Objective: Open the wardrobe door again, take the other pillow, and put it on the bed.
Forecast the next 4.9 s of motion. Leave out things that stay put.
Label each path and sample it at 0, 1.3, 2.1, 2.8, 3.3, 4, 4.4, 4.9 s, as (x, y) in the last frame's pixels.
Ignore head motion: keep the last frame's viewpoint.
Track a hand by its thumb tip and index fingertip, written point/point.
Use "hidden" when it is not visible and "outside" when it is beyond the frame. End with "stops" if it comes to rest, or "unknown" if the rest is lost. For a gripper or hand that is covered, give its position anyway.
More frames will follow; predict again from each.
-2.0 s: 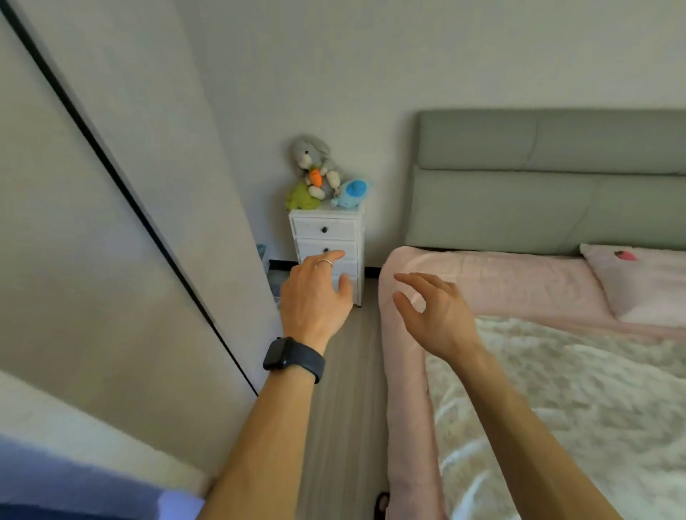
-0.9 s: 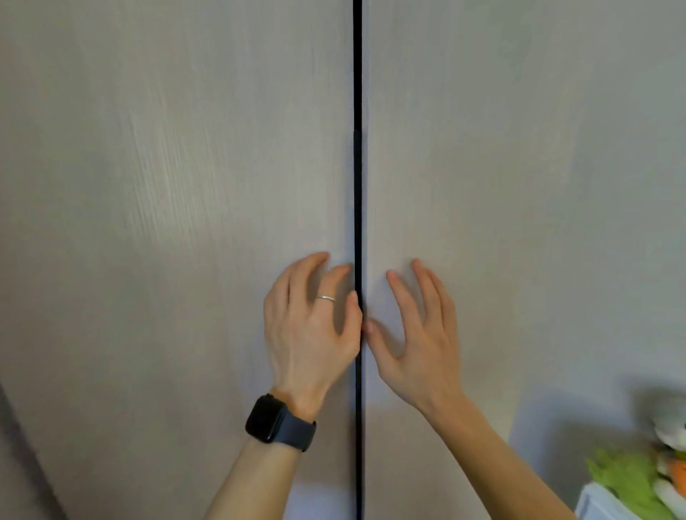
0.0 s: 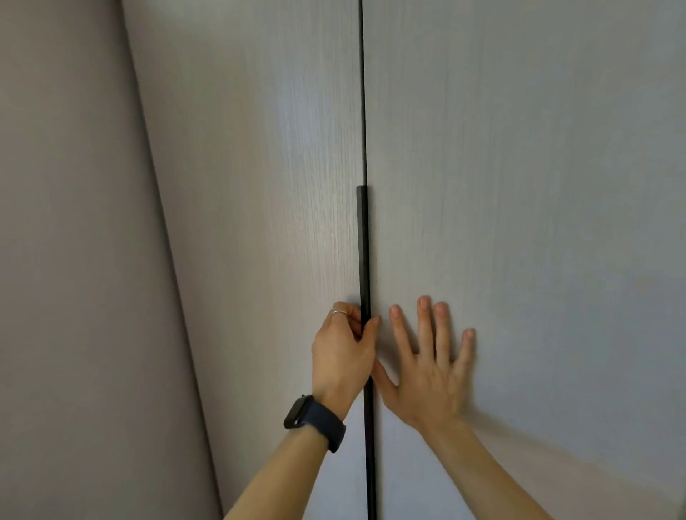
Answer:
wardrobe door with long black handle: (268, 257) (118, 386) (73, 359) (104, 376) stops
plain wardrobe door without handle: (525, 257) (525, 257) (525, 257) (525, 257) (525, 257) (470, 421) outside outside
left hand: (375, 316)/(366, 319) (37, 473)/outside outside (366, 421)/(354, 390) (394, 394)/(385, 388) (380, 494)/(383, 480) outside outside
right hand: (376, 352)/(403, 305) outside/(76, 519) outside (422, 411)/(423, 377) (439, 390)/(455, 353) outside outside unknown

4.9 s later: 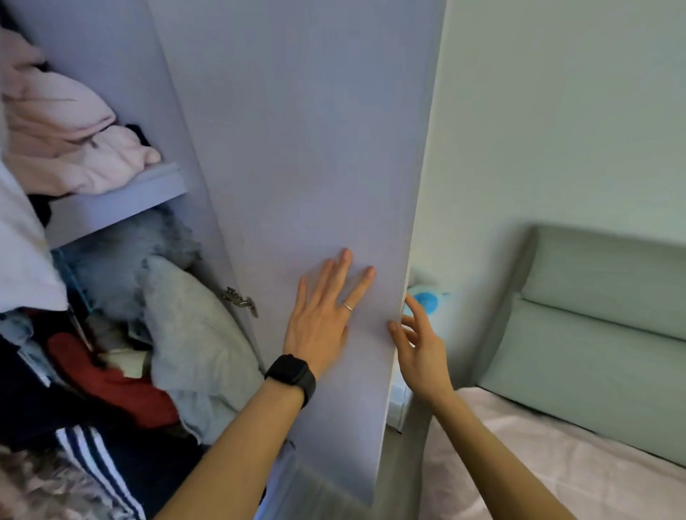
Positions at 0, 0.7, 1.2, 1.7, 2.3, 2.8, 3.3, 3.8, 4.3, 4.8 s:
plain wardrobe door without handle: (316, 214) (329, 200) (329, 200) (329, 200) (329, 200) (329, 200) hidden hidden hidden hidden
pink pillow with bow patch: (21, 241) (21, 241) (21, 241) (21, 241) outside outside outside outside outside outside
left hand: (342, 325)/(363, 265) (280, 342)/(286, 307) outside outside outside outside unknown
right hand: (390, 323)/(399, 294) (342, 349)/(339, 329) (118, 191)/(109, 176) outside outside outside outside outside outside outside

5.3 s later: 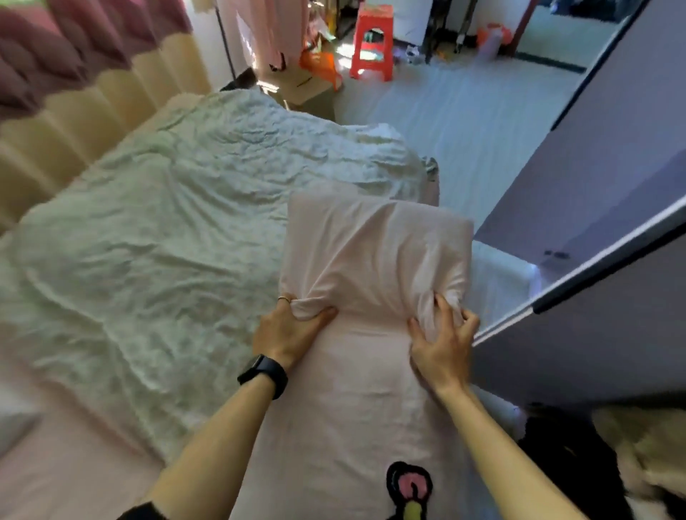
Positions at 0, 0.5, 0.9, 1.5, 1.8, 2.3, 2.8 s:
pink pillow with bow patch: (364, 359) (238, 443) outside outside outside outside outside
left hand: (336, 307)/(301, 310) (157, 436)/(126, 474) outside outside outside outside outside
right hand: (410, 320)/(435, 293) (238, 374)/(236, 343) (154, 480)/(148, 447) outside/(8, 512) outside/(30, 506) outside outside

